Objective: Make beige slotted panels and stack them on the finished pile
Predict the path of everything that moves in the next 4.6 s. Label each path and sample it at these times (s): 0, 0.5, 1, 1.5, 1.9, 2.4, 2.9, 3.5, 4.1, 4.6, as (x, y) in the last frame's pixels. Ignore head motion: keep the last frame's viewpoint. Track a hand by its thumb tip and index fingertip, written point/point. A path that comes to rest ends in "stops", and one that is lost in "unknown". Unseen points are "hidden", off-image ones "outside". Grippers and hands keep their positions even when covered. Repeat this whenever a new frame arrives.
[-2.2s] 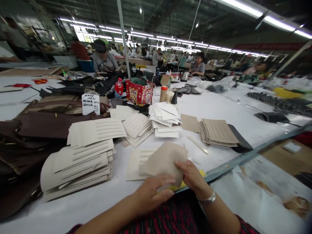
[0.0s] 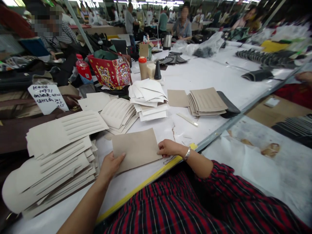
left hand: (126, 153)/(124, 151) (127, 153)/(125, 151) (127, 153)/(125, 151) (123, 160)/(122, 152) (122, 160)/(121, 153) (149, 164)/(154, 156) (160, 166)/(163, 160) (159, 155)/(160, 155) (157, 156)/(159, 153) (133, 164)/(138, 158)
right hand: (159, 154)/(162, 153) (160, 154)/(163, 156) (160, 153)/(162, 153) (159, 154)/(163, 155) (159, 154)/(162, 155) (160, 153)/(162, 154) (159, 149)/(160, 149) (158, 140)/(157, 140) (156, 134)/(156, 134) (158, 148)/(154, 146)

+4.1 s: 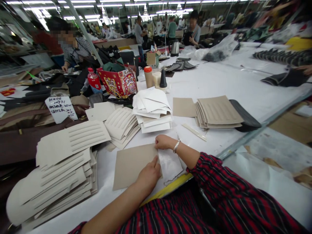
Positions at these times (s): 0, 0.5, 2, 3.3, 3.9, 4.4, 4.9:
beige panel sheet with white back: (136, 166) (135, 168) (134, 162) (136, 166) (139, 168) (136, 166) (133, 173)
left hand: (158, 175)/(160, 171) (128, 186)/(136, 178) (139, 176)/(138, 171) (133, 160)/(136, 154) (130, 161)/(129, 153) (131, 165)/(129, 155) (127, 201)/(125, 185)
right hand: (157, 148)/(158, 148) (158, 168)/(154, 164) (146, 172)/(144, 168) (142, 155)/(138, 152) (157, 153)/(151, 148) (145, 181)/(142, 166) (161, 155)/(160, 145)

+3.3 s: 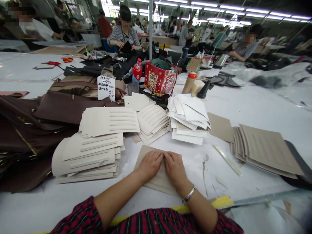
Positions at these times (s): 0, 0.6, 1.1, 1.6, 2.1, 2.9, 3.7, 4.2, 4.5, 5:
beige panel sheet with white back: (160, 169) (161, 171) (160, 169) (156, 175) (159, 172) (156, 173) (153, 179) stops
flat cream creasing stick: (227, 160) (227, 160) (227, 160) (227, 160) (222, 155) (198, 198) (172, 152) (170, 148) (180, 173) (164, 154)
left hand: (159, 161)/(161, 156) (154, 160)/(154, 152) (154, 165)/(154, 154) (144, 199)/(148, 184) (168, 180)/(167, 160) (173, 176)/(171, 161) (158, 207)/(158, 178) unknown
right hand: (168, 160)/(165, 155) (183, 164)/(177, 157) (165, 188)/(167, 172) (191, 170)/(191, 158) (223, 162)/(223, 159) (207, 189)/(198, 194) (162, 156)/(162, 160) (159, 150)/(160, 154) (169, 175)/(169, 179) (155, 157)/(156, 163)

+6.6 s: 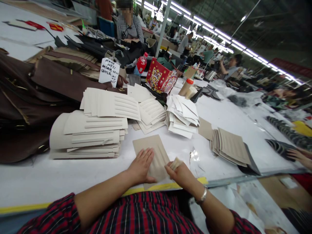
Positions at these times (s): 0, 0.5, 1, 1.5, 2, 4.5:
beige panel sheet with white back: (152, 159) (153, 160) (153, 160) (153, 159) (152, 160) (161, 159)
flat cream creasing stick: (175, 164) (172, 169) (170, 168) (164, 168) (165, 163) (196, 161)
left hand: (156, 183)/(154, 153) (154, 180)/(146, 152) (152, 182)/(147, 152) (148, 184)/(145, 152) (148, 183)/(143, 150) (148, 156)/(148, 146)
right hand: (165, 162)/(165, 168) (162, 162)/(161, 165) (161, 168)/(160, 175) (156, 165)/(156, 171) (155, 164)/(154, 168) (186, 155)/(183, 157)

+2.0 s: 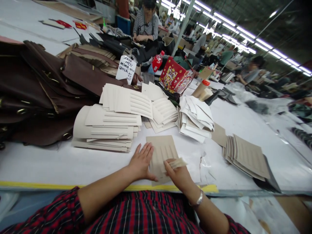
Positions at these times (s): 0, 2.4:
beige panel sheet with white back: (162, 159) (171, 160)
flat cream creasing stick: (176, 164) (207, 167)
left hand: (157, 181)/(153, 148) (158, 154)/(159, 145)
right hand: (166, 163)/(164, 168) (197, 159)/(194, 160)

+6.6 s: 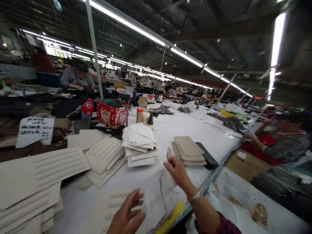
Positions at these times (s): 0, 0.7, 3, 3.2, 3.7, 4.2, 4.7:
beige panel sheet with white back: (169, 156) outside (120, 208) (115, 214) (111, 225) (116, 220) (118, 214)
translucent white backing paper: hidden (151, 223) outside stops
left hand: (141, 209)/(143, 192) (156, 185)/(161, 186) (105, 179)/(114, 171) (95, 189)/(109, 177) (72, 214)/(91, 202) (99, 229)/(101, 212) (100, 220)/(99, 208)
right hand: (165, 163)/(168, 165) (178, 211)/(172, 208) unknown

